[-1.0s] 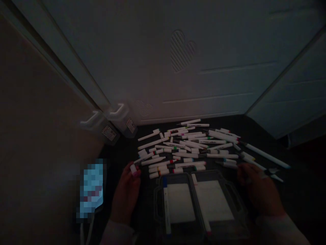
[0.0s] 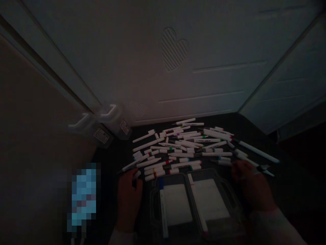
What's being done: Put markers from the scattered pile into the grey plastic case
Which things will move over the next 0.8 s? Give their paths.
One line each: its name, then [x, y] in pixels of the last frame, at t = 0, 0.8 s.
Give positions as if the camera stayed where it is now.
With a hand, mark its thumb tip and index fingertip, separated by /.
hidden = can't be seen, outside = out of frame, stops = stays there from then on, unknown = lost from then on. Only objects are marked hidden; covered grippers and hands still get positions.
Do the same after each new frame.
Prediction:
right hand: [235, 162]/[233, 169] [240, 160]/[242, 173]

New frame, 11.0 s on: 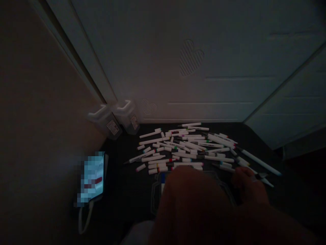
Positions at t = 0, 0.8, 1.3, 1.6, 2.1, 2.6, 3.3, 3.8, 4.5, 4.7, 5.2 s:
white marker with dark end: hidden hidden [243, 173] [246, 171] [236, 158] [216, 152] [215, 154] [234, 140] [217, 149] [215, 150] [212, 151]
white marker cap with green end: hidden hidden hidden hidden hidden hidden [195, 151] [227, 138] [205, 142] [204, 144] hidden

